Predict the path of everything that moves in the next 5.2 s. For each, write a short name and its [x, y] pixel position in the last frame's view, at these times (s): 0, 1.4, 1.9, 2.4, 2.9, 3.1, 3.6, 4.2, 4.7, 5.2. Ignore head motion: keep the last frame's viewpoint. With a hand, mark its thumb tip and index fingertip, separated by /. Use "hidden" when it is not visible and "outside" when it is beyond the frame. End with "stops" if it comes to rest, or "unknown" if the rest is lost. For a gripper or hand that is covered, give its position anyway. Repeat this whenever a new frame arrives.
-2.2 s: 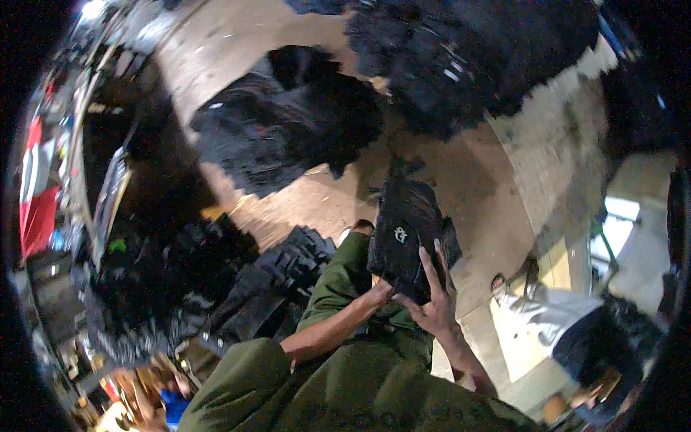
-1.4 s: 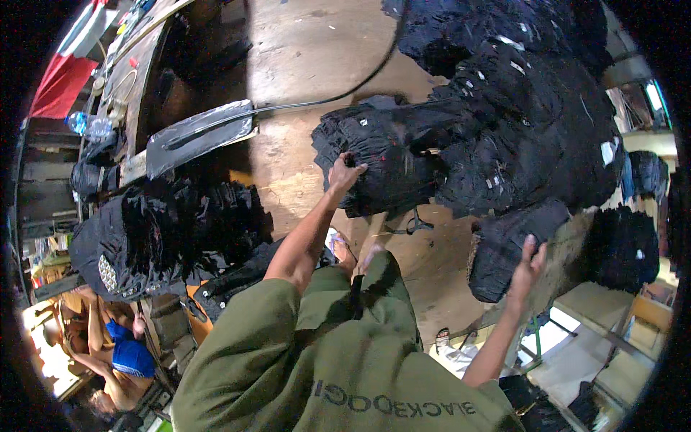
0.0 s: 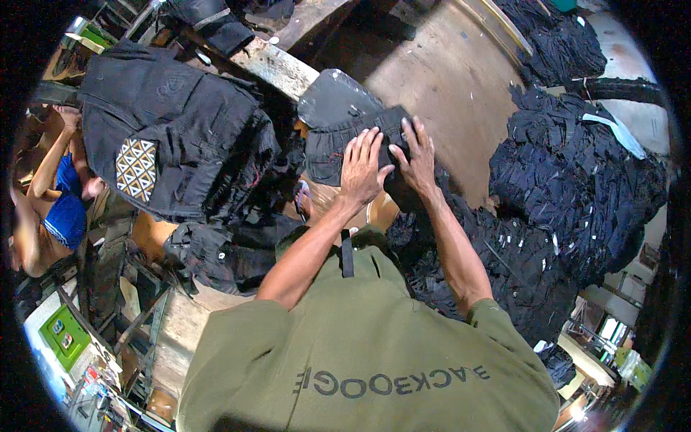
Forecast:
black jeans: [351, 149] [429, 231] [455, 192] [391, 129] [366, 122] [367, 121] [432, 145] [511, 228] stops
rotary tool handpiece with flexible shaft: hidden hidden hidden [419, 150] [407, 131] [408, 129] [442, 136] [439, 136] [402, 109] [382, 101]
left hand: [387, 164]/[380, 131] [443, 229]/[442, 223] [408, 159]/[400, 154] [328, 88]/[298, 73] [365, 120]/[346, 121] [365, 110]/[348, 103] [398, 143]/[400, 117] [440, 107]/[437, 113] [393, 79]/[395, 82] [359, 75]/[367, 78]
right hand: [394, 148]/[409, 119] [454, 223]/[453, 211] [423, 144]/[425, 130] [403, 149]/[419, 138] [385, 129]/[406, 123] [384, 126]/[405, 119] [431, 134]/[448, 113] [606, 282]/[633, 303] unknown

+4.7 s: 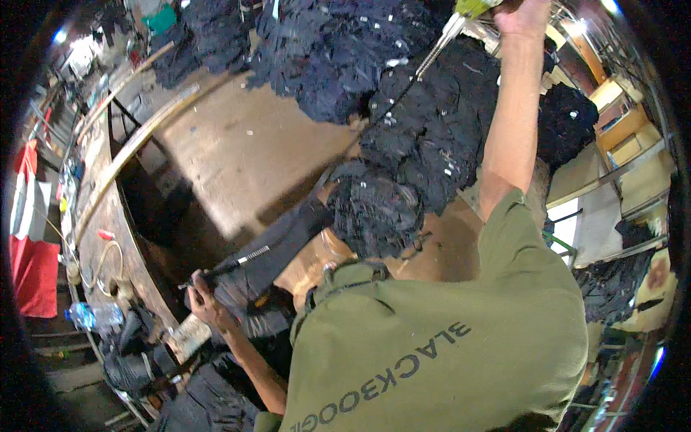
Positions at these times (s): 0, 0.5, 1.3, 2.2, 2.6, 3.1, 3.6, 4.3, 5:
black jeans: [259, 270] [259, 270] [259, 270] [216, 291] [221, 290] [232, 287] stops
rotary tool handpiece with flexible shaft: [216, 272] [212, 283] [269, 240] [258, 262] [260, 261] [263, 258] stops
left hand: [193, 278]/[199, 269] [192, 298]/[197, 286] [240, 290]/[235, 294] [227, 274]/[197, 284] [226, 274]/[197, 284] [236, 267]/[210, 274] stops
right hand: outside outside [252, 249]/[243, 250] [252, 273]/[242, 271] [254, 271]/[244, 270] [256, 268]/[246, 267] [257, 269]/[247, 268] [257, 267]/[247, 266] [259, 264]/[249, 262]

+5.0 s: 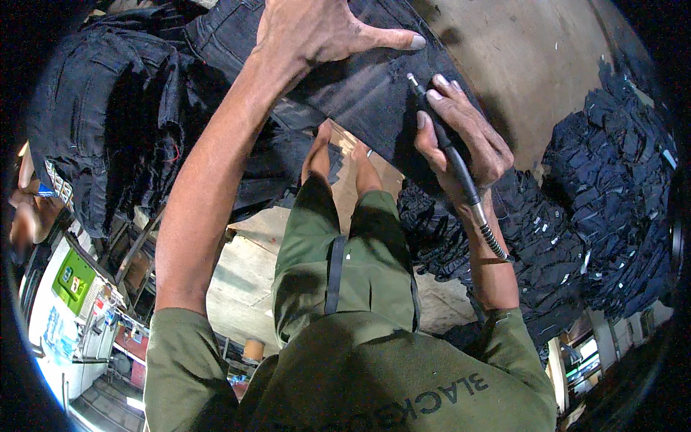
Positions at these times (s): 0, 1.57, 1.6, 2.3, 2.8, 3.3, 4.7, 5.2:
black jeans: [373, 95] [385, 96] [383, 81] [480, 165] [364, 53] [357, 66] [369, 68] [368, 72]
rotary tool handpiece with flexible shaft: [446, 144] [500, 193] [515, 192] [578, 241] [450, 145] [425, 133] [430, 149] [425, 154]
left hand: [411, 43]/outside [387, 17]/outside [374, 4]/outside [436, 132]/[428, 116] outside [317, 22]/outside outside outside
right hand: [423, 113]/[430, 95] [483, 150]/[489, 130] [506, 156]/[510, 136] [585, 212]/[594, 213] [417, 134]/[440, 114] [380, 116]/[399, 91] [406, 128]/[404, 108] [410, 128]/[407, 109]

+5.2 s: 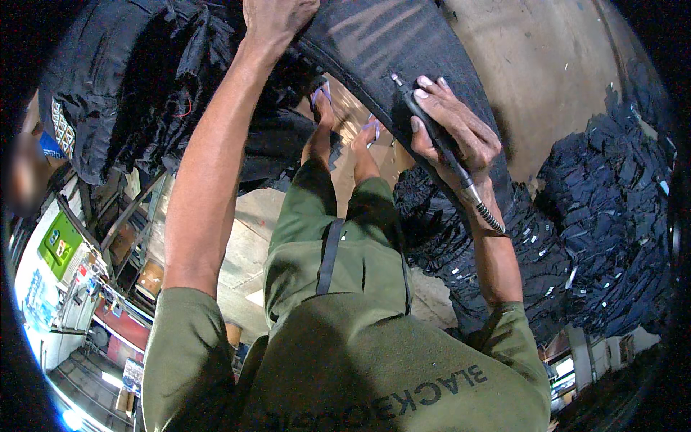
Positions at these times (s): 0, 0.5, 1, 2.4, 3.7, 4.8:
black jeans: [389, 56] [390, 57] [392, 60] [400, 66] [269, 191] [251, 156]
rotary tool handpiece with flexible shaft: [435, 135] [443, 137] [450, 142] [531, 189] [454, 277] [474, 255]
left hand: outside outside outside outside [294, 217]/[289, 205] [344, 227]/[352, 207]
right hand: [423, 111]/[423, 91] [427, 110]/[431, 90] [433, 115]/[437, 96] [539, 166]/[537, 144] [440, 256]/[450, 252] [469, 237]/[484, 242]

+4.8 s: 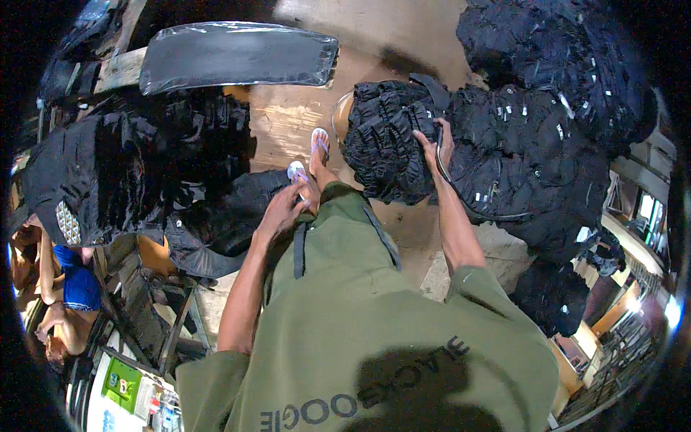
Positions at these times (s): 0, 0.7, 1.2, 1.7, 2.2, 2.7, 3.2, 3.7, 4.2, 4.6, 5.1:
black jeans: [416, 130] [413, 100] [349, 105] [225, 70] [242, 55] [237, 57] [228, 62] [243, 60] [227, 73] stops
rotary tool handpiece with flexible shaft: [439, 140] [444, 92] [379, 32] outside [297, 32] [284, 21] [262, 16] [328, 18] [263, 44] stops
left hand: [308, 202]/[304, 183] [411, 147]/[399, 123] [310, 87]/[303, 95] [178, 84]/[184, 87] [219, 55]/[196, 58] [215, 40]/[196, 38] [199, 39]/[172, 36] [244, 58]/[234, 24] [231, 33]/[204, 14] stops
right hand: [419, 130]/[436, 123] [413, 89]/[433, 72] [359, 35]/[364, 18] [233, 8]/[249, 6] [266, 43]/[283, 22] [253, 37]/[272, 9] [237, 22]/[249, 4] [306, 7]/[308, 11] [252, 46]/[246, 34] [244, 48]/[237, 35] [250, 43]/[242, 35]

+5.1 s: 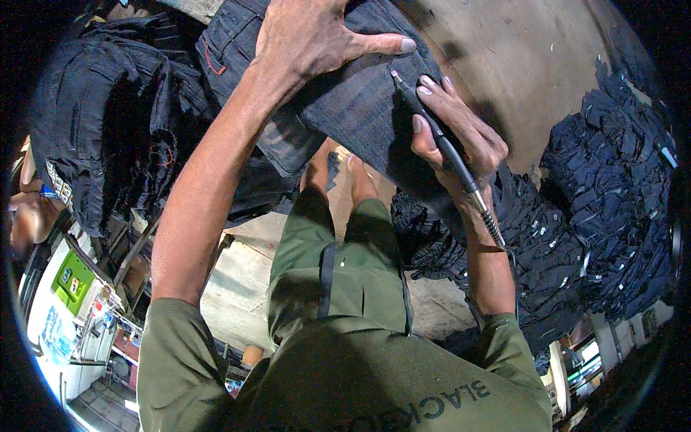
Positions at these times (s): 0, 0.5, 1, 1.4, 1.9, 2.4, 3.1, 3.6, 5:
black jeans: [362, 108] [360, 107] [362, 108] [364, 108] [363, 109] [363, 110] [364, 109] [365, 109] [397, 108]
rotary tool handpiece with flexible shaft: [438, 136] [438, 138] [440, 138] [443, 144] [448, 144] [447, 148] [443, 156] [447, 159] [526, 200]
right hand: [423, 111]/[423, 88] [420, 116]/[424, 94] [419, 117]/[423, 95] [423, 118]/[425, 95] [430, 119]/[437, 96] [434, 124]/[436, 104] [427, 132]/[432, 114] [431, 134]/[434, 118] [510, 173]/[534, 164]

